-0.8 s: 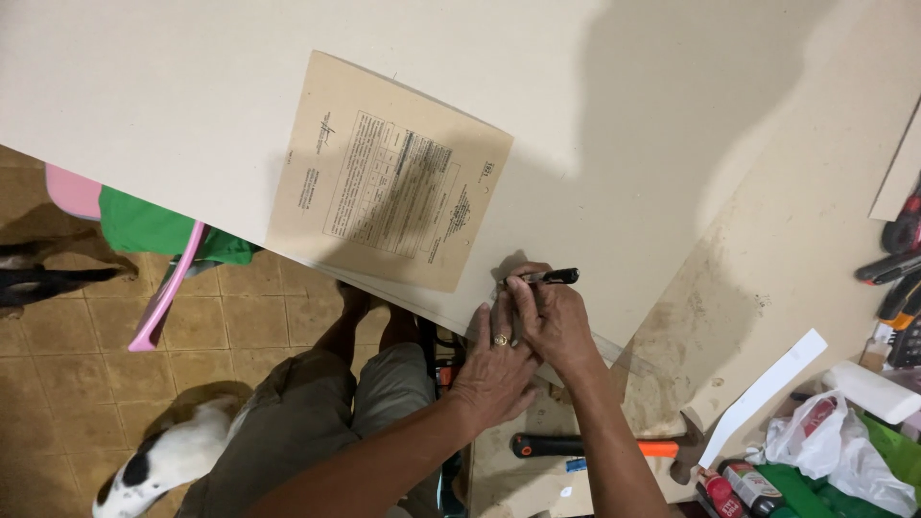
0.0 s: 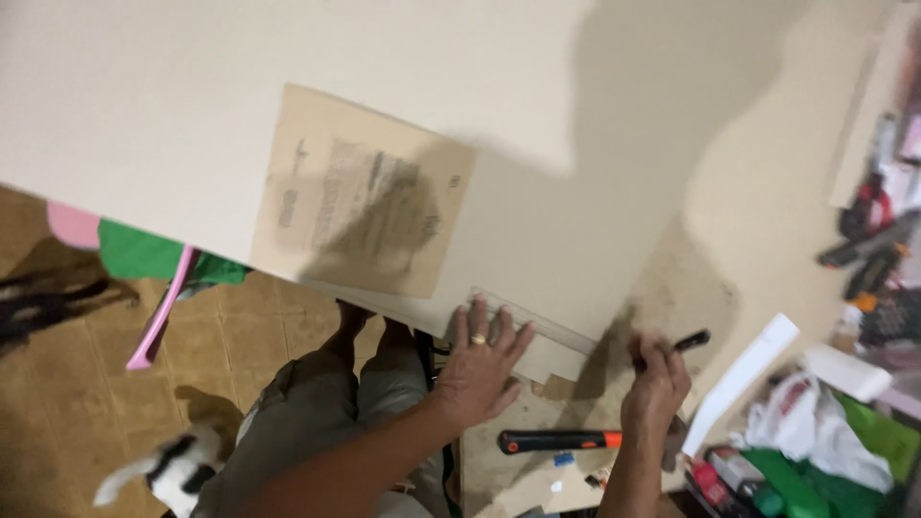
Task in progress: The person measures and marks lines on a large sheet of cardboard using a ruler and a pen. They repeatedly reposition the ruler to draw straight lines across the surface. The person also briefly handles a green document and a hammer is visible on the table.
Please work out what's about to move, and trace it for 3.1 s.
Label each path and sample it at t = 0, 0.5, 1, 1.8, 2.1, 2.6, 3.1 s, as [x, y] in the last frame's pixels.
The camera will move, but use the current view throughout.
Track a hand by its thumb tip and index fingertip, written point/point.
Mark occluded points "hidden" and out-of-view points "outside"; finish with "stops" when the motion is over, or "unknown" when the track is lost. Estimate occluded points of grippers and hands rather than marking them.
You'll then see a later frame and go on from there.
clear plastic ruler: [535, 322] [595, 204] outside outside outside stops
black-capped pen: [676, 347] hidden hidden [868, 28] [869, 40] stops
left hand: [523, 388]/[531, 323] [562, 268]/[575, 204] [692, 25]/outside [725, 1]/outside [723, 7]/outside stops

